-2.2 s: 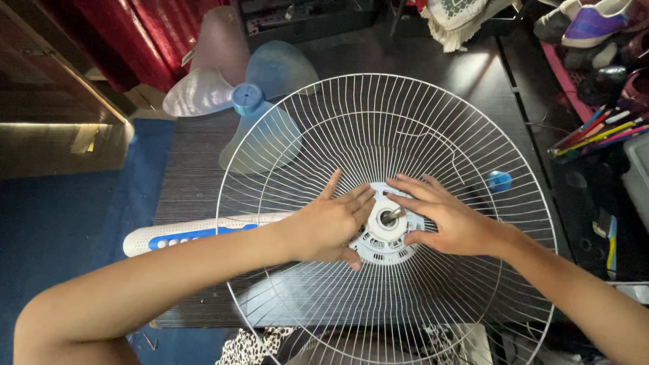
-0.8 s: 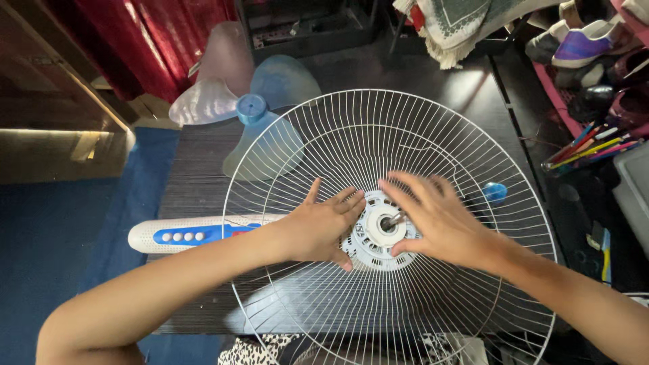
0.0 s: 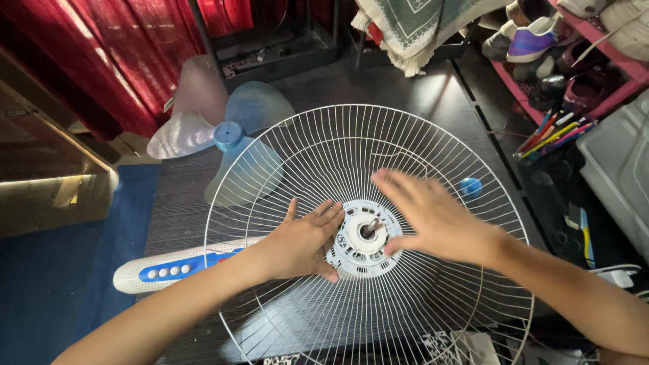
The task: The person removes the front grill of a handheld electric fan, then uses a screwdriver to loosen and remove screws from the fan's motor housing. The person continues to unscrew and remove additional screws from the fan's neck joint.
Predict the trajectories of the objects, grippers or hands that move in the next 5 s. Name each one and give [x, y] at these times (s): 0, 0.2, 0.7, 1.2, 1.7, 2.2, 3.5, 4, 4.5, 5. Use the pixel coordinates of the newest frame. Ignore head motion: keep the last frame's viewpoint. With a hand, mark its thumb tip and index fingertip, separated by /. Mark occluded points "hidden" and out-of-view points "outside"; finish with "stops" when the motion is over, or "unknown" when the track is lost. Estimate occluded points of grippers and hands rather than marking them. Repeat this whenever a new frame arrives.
white wire fan grill: [366, 240] [367, 241] [365, 238] [364, 238] [365, 233] [367, 234] [368, 244] [372, 243] [345, 182] [229, 147]
white plastic ring nut: [367, 233] [366, 234] [367, 230] [366, 231] [364, 229] [364, 228] [399, 228] [510, 193] [494, 207] [494, 207]
left hand: [332, 285]/[340, 211] [333, 285]/[340, 211] [333, 282]/[339, 210] [332, 283]/[338, 209] [331, 280]/[338, 207] [330, 282]/[339, 208] [226, 235]/[228, 210] [227, 292]/[266, 246] [163, 299]/[222, 230] [146, 214]/[159, 188]
right hand: [387, 255]/[378, 174] [378, 263]/[360, 198] [378, 266]/[362, 193] [382, 264]/[367, 192] [382, 259]/[370, 182] [382, 260]/[366, 185] [414, 260]/[399, 209] [503, 205]/[530, 195] [495, 214]/[520, 204] [496, 218]/[519, 210]

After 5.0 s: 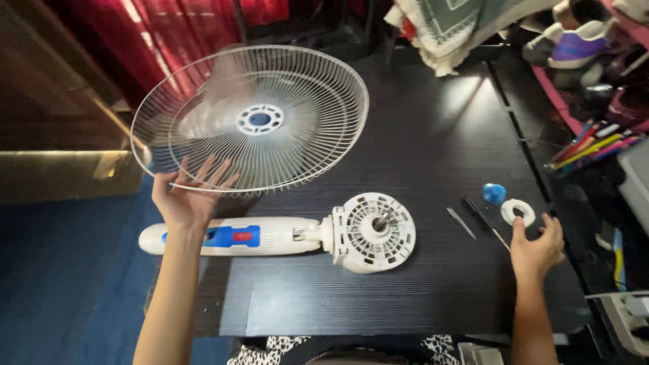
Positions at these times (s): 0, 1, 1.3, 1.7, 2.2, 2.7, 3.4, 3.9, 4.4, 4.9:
black-handled screwdriver: [483, 220] [483, 220] [483, 218] [511, 208] [463, 220] [438, 295] [488, 260] [438, 191] [428, 179] [404, 189]
white and blue fan body with motor housing: [282, 235] [282, 235] [282, 235] [269, 232] [272, 238] [276, 250] [275, 252] [268, 241] stops
left hand: [174, 172]/[188, 151] [177, 174]/[151, 176] [303, 212]/[257, 146] [359, 261]/[346, 182] [373, 242]/[345, 181] [315, 270]/[297, 206] [299, 268]/[300, 230] [350, 216]/[358, 161] [371, 172]/[374, 141] [363, 166]/[369, 145]
right hand: [518, 222]/[544, 216] [511, 218]/[523, 212] [480, 220]/[489, 209] [507, 212]/[522, 199] [450, 221]/[512, 221] [426, 290]/[472, 295] [485, 260]/[526, 255] [428, 173]/[433, 195] [409, 161]/[411, 183] [379, 174]/[380, 188]

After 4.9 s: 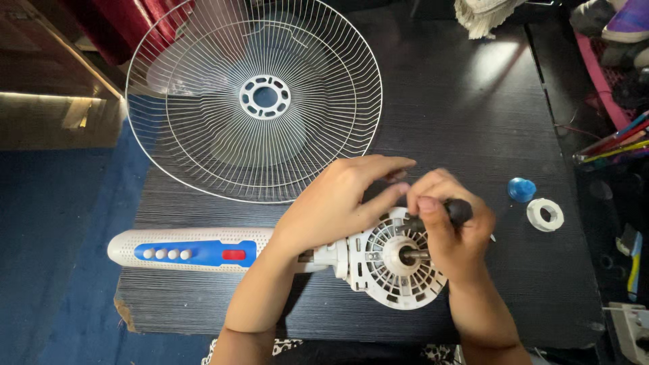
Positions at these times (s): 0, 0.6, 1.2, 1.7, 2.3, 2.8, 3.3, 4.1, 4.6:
black-handled screwdriver: [446, 214] [448, 214] [441, 217] [433, 219] [429, 230] [432, 220] [439, 221] [434, 198] [407, 184]
left hand: [404, 188]/[410, 159] [430, 223]/[450, 184] [426, 228]/[444, 201] [436, 238]/[441, 205] [444, 259]/[445, 215] [433, 246]/[442, 221] [440, 250]/[446, 209] [437, 228]/[431, 189] [427, 206]/[413, 169]
right hand: [421, 197]/[419, 211] [424, 211]/[425, 151] [449, 219]/[455, 200] [446, 225]/[451, 201] [436, 256]/[450, 229] [444, 227]/[462, 206] [453, 225]/[461, 214] [457, 205]/[459, 185] [404, 242]/[408, 220]

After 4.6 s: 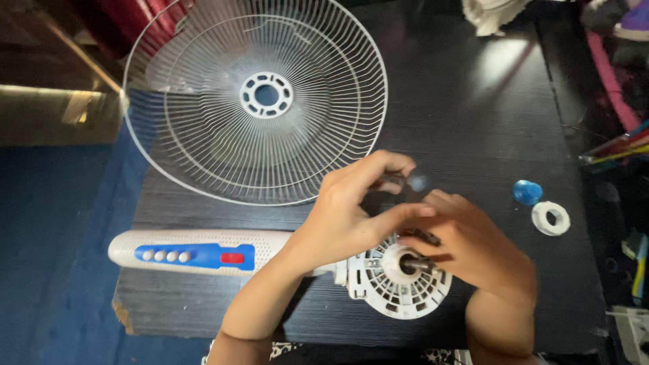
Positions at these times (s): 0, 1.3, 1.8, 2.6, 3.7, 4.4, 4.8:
black-handled screwdriver: [408, 191] [404, 192] [405, 197] [399, 197] [457, 228] [460, 238] [467, 243]
left hand: [428, 213]/[414, 174] [421, 211]/[414, 189] [421, 217]/[415, 192] [415, 220]/[412, 193] [449, 253]/[463, 215] [443, 253]/[465, 224] [434, 256]/[471, 224]
right hand: [403, 246]/[407, 223] [484, 179]/[488, 187] [482, 177]/[486, 183] [489, 177]/[496, 181] [455, 244]/[473, 202] [461, 247]/[488, 213] [450, 256]/[492, 219]

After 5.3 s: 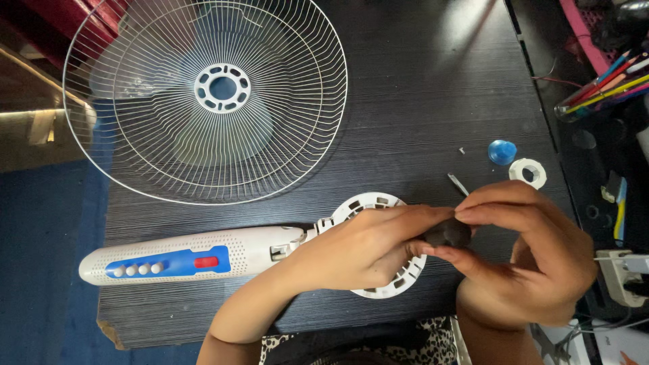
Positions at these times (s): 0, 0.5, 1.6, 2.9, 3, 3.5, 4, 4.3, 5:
black-handled screwdriver: [446, 234] [446, 232] [453, 235] [434, 241] [436, 241] [447, 242] [438, 245] [441, 244] [445, 228]
left hand: [404, 247]/[449, 209] [402, 247]/[451, 208] [410, 249]/[456, 210] [445, 257]/[446, 219] [443, 260]/[452, 222] [443, 266]/[452, 230] [443, 264]/[446, 234] [443, 261]/[454, 234] [436, 254]/[447, 217]
right hand: [425, 247]/[467, 206] [428, 248]/[471, 205] [433, 247]/[473, 207] [454, 262]/[456, 236] [458, 268]/[462, 242] [480, 247]/[473, 238] [475, 290]/[475, 251] [468, 262]/[464, 244] [459, 235]/[471, 222]

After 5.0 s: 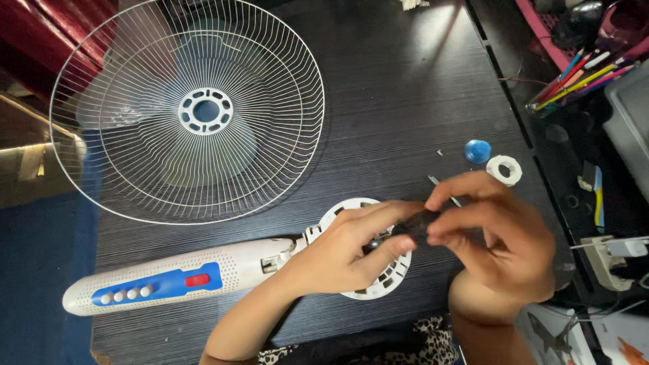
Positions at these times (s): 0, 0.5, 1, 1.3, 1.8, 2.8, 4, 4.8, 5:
black-handled screwdriver: [418, 225] [421, 236] [411, 234] [415, 227] [397, 208] [379, 212] [367, 233] [359, 224] [359, 228]
left hand: [412, 251]/[421, 215] [417, 258]/[418, 224] [411, 256]/[413, 221] [409, 250]/[409, 217] [395, 230]/[392, 198] [382, 235]/[375, 198] [371, 260]/[362, 221] [359, 247]/[358, 210] [358, 248]/[365, 212]
right hand: [431, 231]/[440, 217] [444, 238]/[440, 220] [417, 261]/[420, 238] [440, 229]/[432, 221] [400, 247]/[404, 241] [390, 244]/[398, 233] [370, 240]/[393, 233] [450, 172]/[456, 171] [438, 165]/[444, 168]

